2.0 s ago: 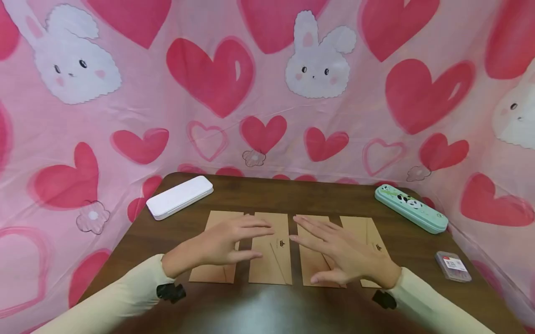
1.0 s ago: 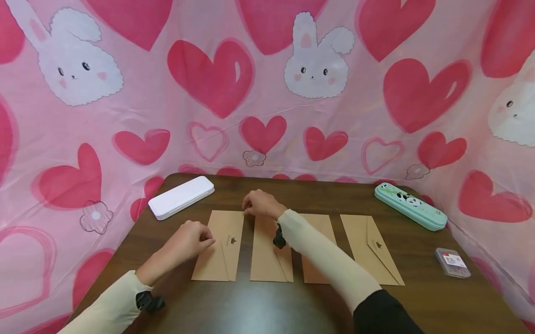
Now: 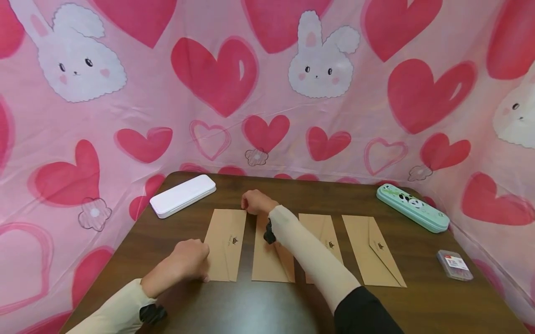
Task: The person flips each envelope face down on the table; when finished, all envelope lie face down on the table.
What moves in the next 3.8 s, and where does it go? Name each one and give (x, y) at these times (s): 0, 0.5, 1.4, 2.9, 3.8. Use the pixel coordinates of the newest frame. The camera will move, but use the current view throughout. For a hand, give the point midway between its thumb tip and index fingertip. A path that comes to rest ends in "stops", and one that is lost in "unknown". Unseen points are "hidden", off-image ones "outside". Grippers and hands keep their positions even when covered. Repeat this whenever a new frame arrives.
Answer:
brown paper envelope: (222, 243) (221, 242) (226, 233) (224, 234) (224, 228)
left hand: (203, 276) (205, 279) (222, 261) (223, 256) (220, 255)
right hand: (246, 212) (240, 210) (228, 193) (228, 192) (231, 210)

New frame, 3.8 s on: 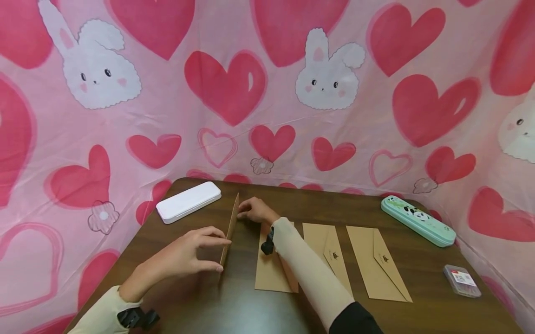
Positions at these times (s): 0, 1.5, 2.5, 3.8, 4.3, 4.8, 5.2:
brown paper envelope: (230, 234) (223, 247) stops
brown paper envelope: (277, 255) (277, 255) (277, 255) (279, 243) stops
left hand: (225, 260) (199, 273) (267, 284) (280, 271) (276, 268) (287, 271) (286, 272)
right hand: (236, 216) (242, 220) (288, 229) (281, 206) (278, 205) (278, 206) (282, 201)

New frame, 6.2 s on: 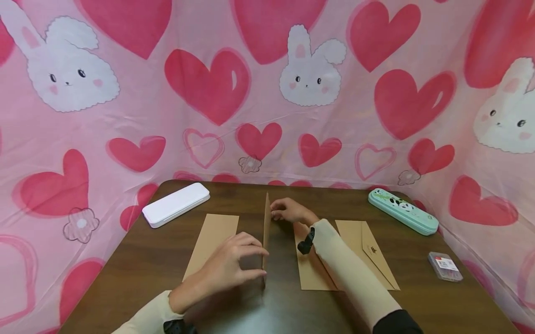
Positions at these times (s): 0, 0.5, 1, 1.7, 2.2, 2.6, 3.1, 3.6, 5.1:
brown paper envelope: (267, 236) (269, 237) (266, 247) stops
brown paper envelope: (316, 254) (316, 254) (316, 254) (316, 254) (316, 254) (317, 252) (318, 245) (312, 240) (315, 234)
left hand: (266, 268) (253, 269) (247, 277) (293, 279) (308, 289) (307, 289) (308, 281) (313, 267) (333, 270)
right hand: (270, 215) (284, 205) (278, 218) (322, 219) (323, 224) (326, 222) (319, 211) (308, 203) (313, 212)

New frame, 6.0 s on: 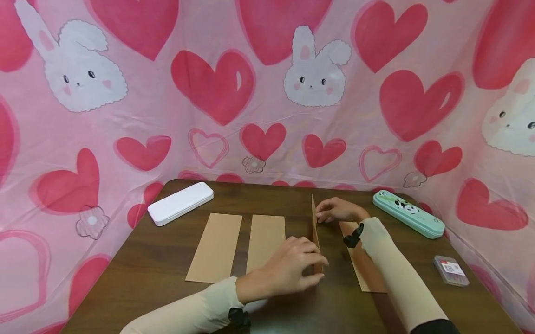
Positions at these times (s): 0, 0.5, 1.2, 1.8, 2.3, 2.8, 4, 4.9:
brown paper envelope: (316, 233) (319, 240) (315, 251) stops
brown paper envelope: (365, 258) (365, 258) (365, 258) (365, 258) (370, 255) (370, 255) (369, 245) (371, 243)
left hand: (327, 274) (308, 275) (301, 286) (363, 292) (367, 293) (368, 293) (374, 275) (395, 274)
right hand: (318, 217) (329, 210) (324, 222) (372, 228) (372, 229) (378, 226) (364, 209) (360, 206)

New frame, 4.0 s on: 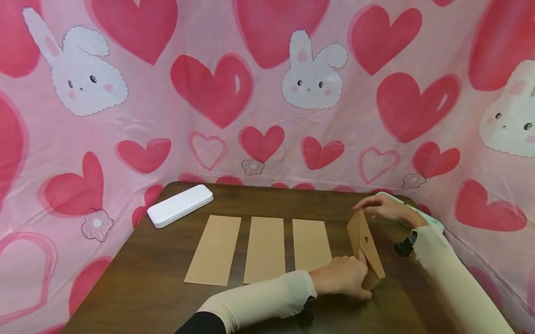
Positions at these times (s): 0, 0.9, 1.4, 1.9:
left hand: (372, 276) (392, 275) (393, 277) unknown
right hand: (362, 210) (358, 207) (353, 223) unknown

